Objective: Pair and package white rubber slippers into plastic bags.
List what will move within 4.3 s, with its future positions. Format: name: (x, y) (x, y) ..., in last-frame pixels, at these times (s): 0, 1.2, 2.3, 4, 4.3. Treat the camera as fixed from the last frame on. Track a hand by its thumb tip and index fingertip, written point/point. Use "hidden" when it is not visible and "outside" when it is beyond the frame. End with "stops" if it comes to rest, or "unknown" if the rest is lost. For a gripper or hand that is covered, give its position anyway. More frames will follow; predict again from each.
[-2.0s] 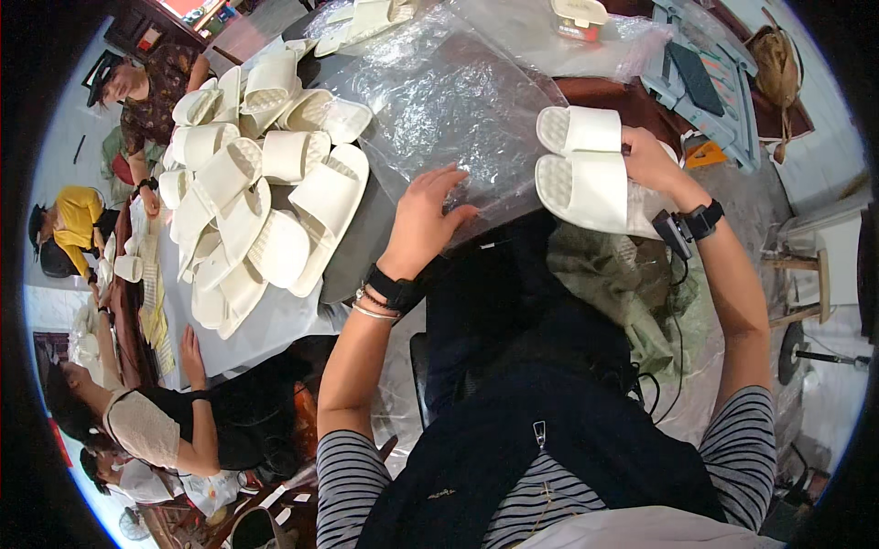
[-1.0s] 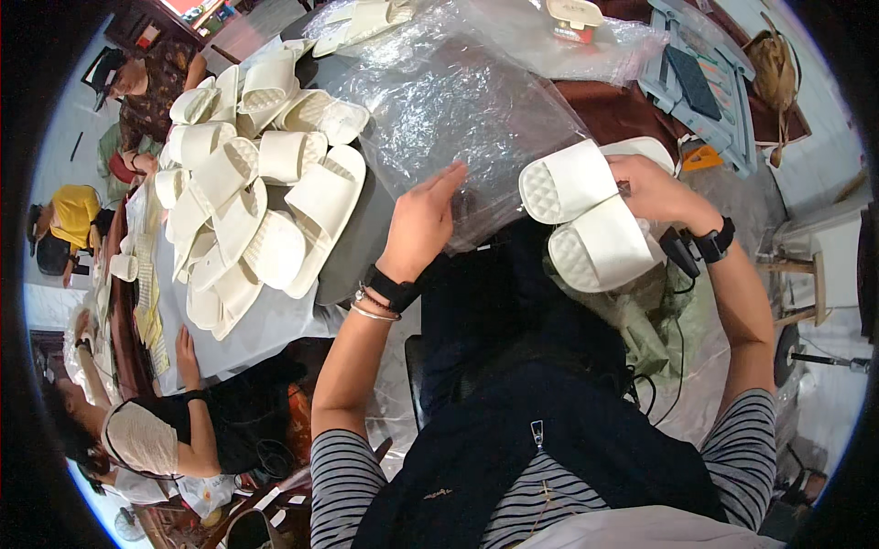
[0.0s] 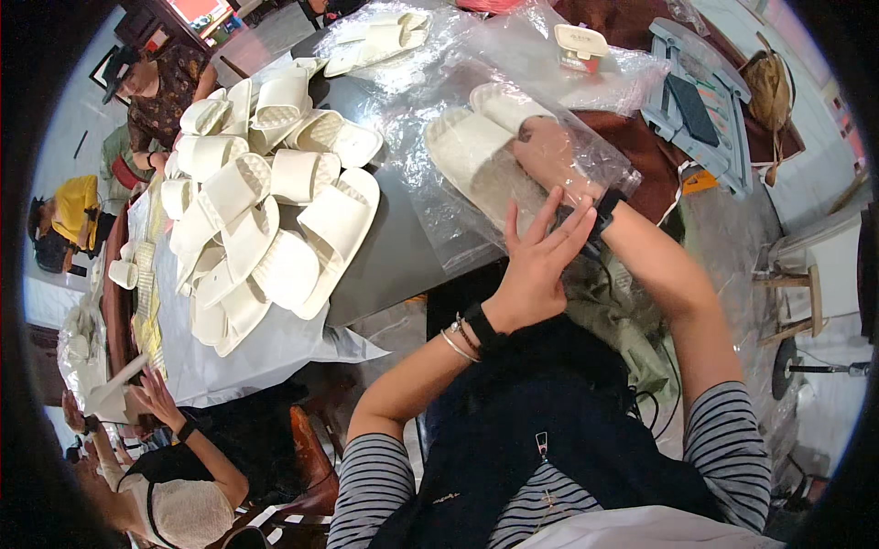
pair of white slippers: (501, 154) (479, 164) (566, 238) hidden hidden
clear plastic bag: (508, 165) (497, 186) (563, 250) hidden hidden
left hand: (546, 275)/(597, 211) (493, 306)/(494, 299) (542, 391)/(546, 374) (586, 350)/(588, 353) (605, 321)/(624, 287)
right hand: (505, 139)/(521, 140) (620, 212)/(616, 195) (640, 336)/(614, 323) (653, 265)/(652, 256) (690, 283)/(692, 278)

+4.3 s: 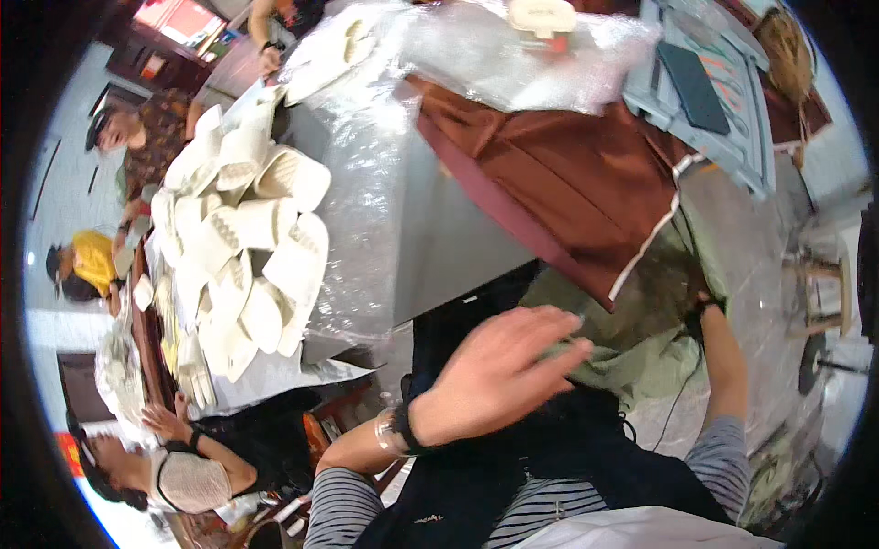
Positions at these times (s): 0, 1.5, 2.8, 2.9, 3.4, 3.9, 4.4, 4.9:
white rubber slipper: (298, 274) (284, 238) (474, 198) (478, 198) (473, 198) (452, 215) (454, 146) (476, 29)
white rubber slipper: (261, 316) (261, 316) (393, 225) (383, 221) (356, 197) (380, 213) (402, 220) (396, 114)
clear plastic bag: (354, 233) (419, 256) (418, 253) (418, 253) (418, 253) (402, 241) (427, 272) (436, 218)
left hand: (545, 382)/(564, 350) (439, 282)/(417, 248) (348, 231)/(358, 212) (341, 224)/(353, 207) (320, 201)/(327, 191) (413, 297)/(374, 237) (445, 340)/(411, 282) (420, 293)/(384, 246)
right hand: (702, 283)/(704, 278) (290, 241)/(245, 180) (483, 183)/(441, 121) (485, 182)/(441, 121) (478, 183)/(447, 110) (447, 219)/(459, 193) (418, 182)/(448, 170) (439, 51)/(451, 51)

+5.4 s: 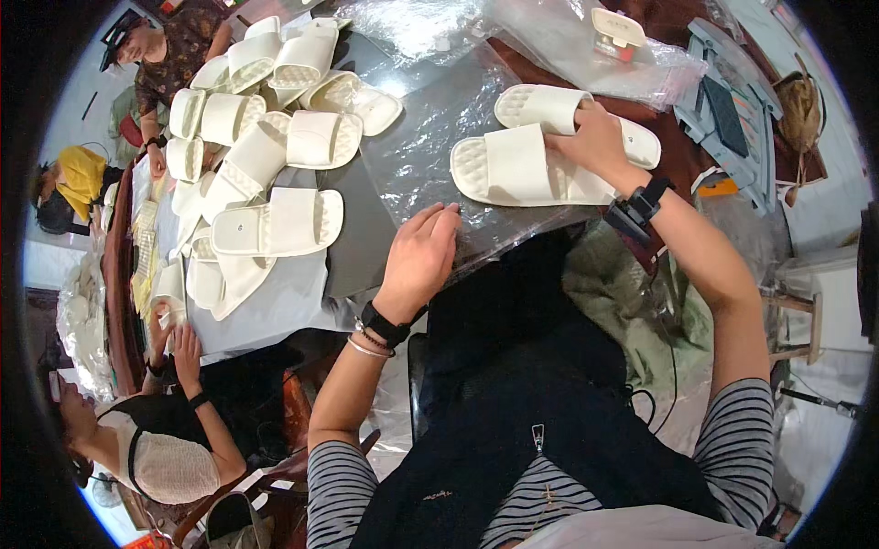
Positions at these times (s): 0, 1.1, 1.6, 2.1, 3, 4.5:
white rubber slipper: (574, 121) (609, 214) (590, 211) (588, 203) (543, 134) (536, 130)
white rubber slipper: (533, 169) (606, 290) (592, 304) (587, 285) (498, 194) (480, 169)
clear plastic bag: (460, 158) (473, 131) (481, 136) (498, 142) (515, 159) (538, 195)
left hand: (452, 234)/(456, 221) (469, 237)/(480, 192) (511, 254)/(504, 199) (502, 243)/(511, 177) (540, 269)/(594, 205) (523, 292)/(525, 267)
right hand: (545, 138)/(562, 118) (597, 251)/(582, 225) (592, 259)/(574, 244) (592, 225)/(579, 202) (527, 157)/(539, 153) (668, 230)/(651, 181)

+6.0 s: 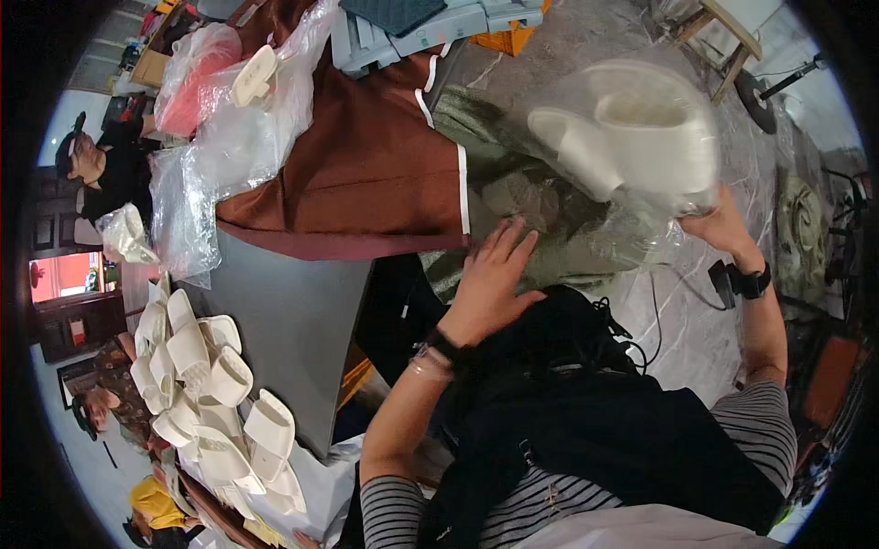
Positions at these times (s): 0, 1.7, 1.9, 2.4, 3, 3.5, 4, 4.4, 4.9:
clear plastic bag: hidden (224, 154) (225, 188) (205, 254) (285, 377) (295, 367) stops
clear plastic bag: hidden hidden hidden (220, 543) (274, 393) (242, 360) (228, 389) (230, 399) (228, 357)
pair of white slippers: (213, 446) (213, 446) (213, 446) (213, 446) (213, 446) (213, 446) (213, 446) (213, 446) (246, 476)
left hand: (533, 284)/(529, 230) (282, 174)/(290, 181) (284, 185)/(277, 195) (267, 292)/(251, 290) (301, 350)/(263, 364) (293, 355)/(266, 353) (342, 340)/(298, 329) (337, 332)/(304, 326) (336, 327)/(302, 311)
right hand: (678, 222)/(669, 184) (319, 123)/(311, 114) (303, 196)/(298, 186) (263, 123)/(240, 98) (212, 325)/(197, 285) (249, 269)/(241, 214) (315, 232)/(274, 186) (221, 428)/(204, 417) (230, 481)/(214, 439)

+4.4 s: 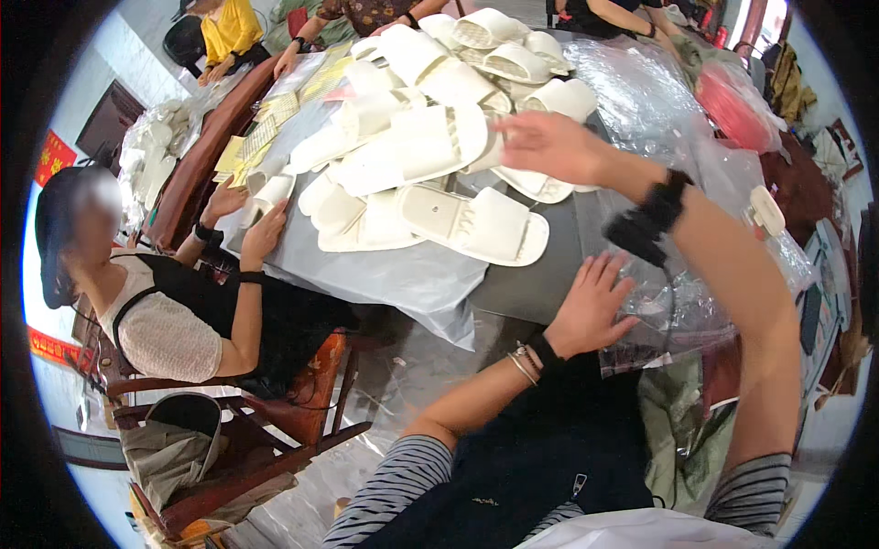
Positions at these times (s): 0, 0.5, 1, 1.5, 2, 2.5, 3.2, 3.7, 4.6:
clear plastic bag: (659, 247) (653, 222) (643, 261) (656, 268) (642, 265) (665, 243) (661, 222) (676, 237) (684, 239)
pair of white slippers: (391, 141) (356, 161) (403, 112) (694, 266) (719, 310) (690, 372) (714, 327) (703, 309) (742, 323)
left hand: (633, 319)/(630, 281) (635, 317)/(639, 277) (624, 313)/(626, 269) (594, 294)/(610, 255) (577, 288)/(598, 283) (623, 269)/(647, 221) (620, 298)/(663, 256) (641, 336)/(667, 269) (681, 284)/(739, 267)
right hand: (505, 160)/(498, 125) (365, 141)/(405, 116) (480, 82)/(470, 87) (741, 309)/(729, 290) (761, 367)/(747, 327) (748, 391)/(720, 361) (754, 378)/(736, 346) (723, 359)/(712, 324) (700, 393)/(711, 334)

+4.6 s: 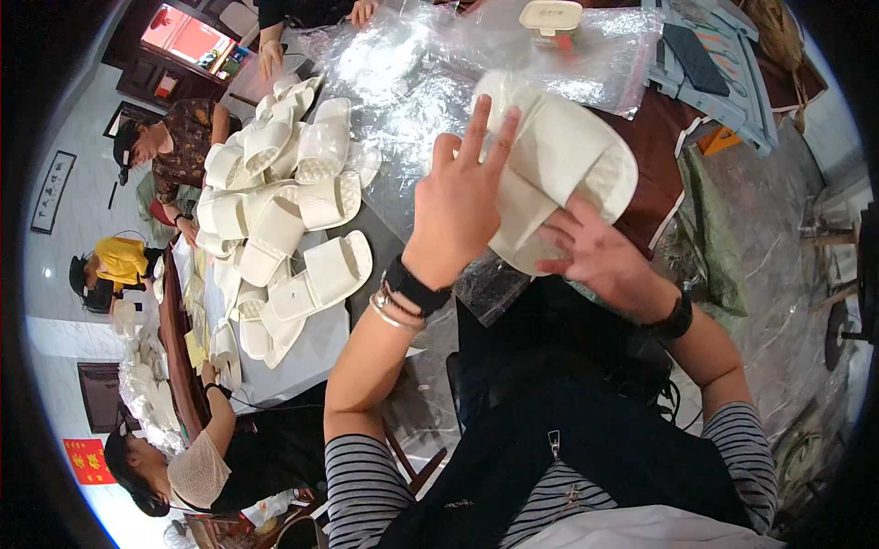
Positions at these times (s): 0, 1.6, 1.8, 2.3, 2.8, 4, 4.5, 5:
clear plastic bag: (446, 144) (477, 176) (476, 174) (456, 182) (461, 195) (485, 203) (481, 227) (526, 233)
pair of white slippers: (543, 165) (475, 169) (459, 168) (418, 189) (418, 189) (469, 207) (476, 226) (542, 219)
left hand: (473, 184)/(511, 112) (470, 299)/(446, 233) (470, 303)/(463, 229) (472, 312)/(470, 252) (430, 314)/(430, 302) (433, 320)/(428, 316) (435, 309)/(431, 284) (555, 365)/(561, 324)
right hand: (574, 264)/(544, 196) (549, 218)/(518, 171) (558, 215)/(514, 173) (512, 212)/(485, 187) (567, 208)/(538, 195) (561, 209)/(568, 213) (571, 240)/(581, 229) (629, 259)/(606, 231)

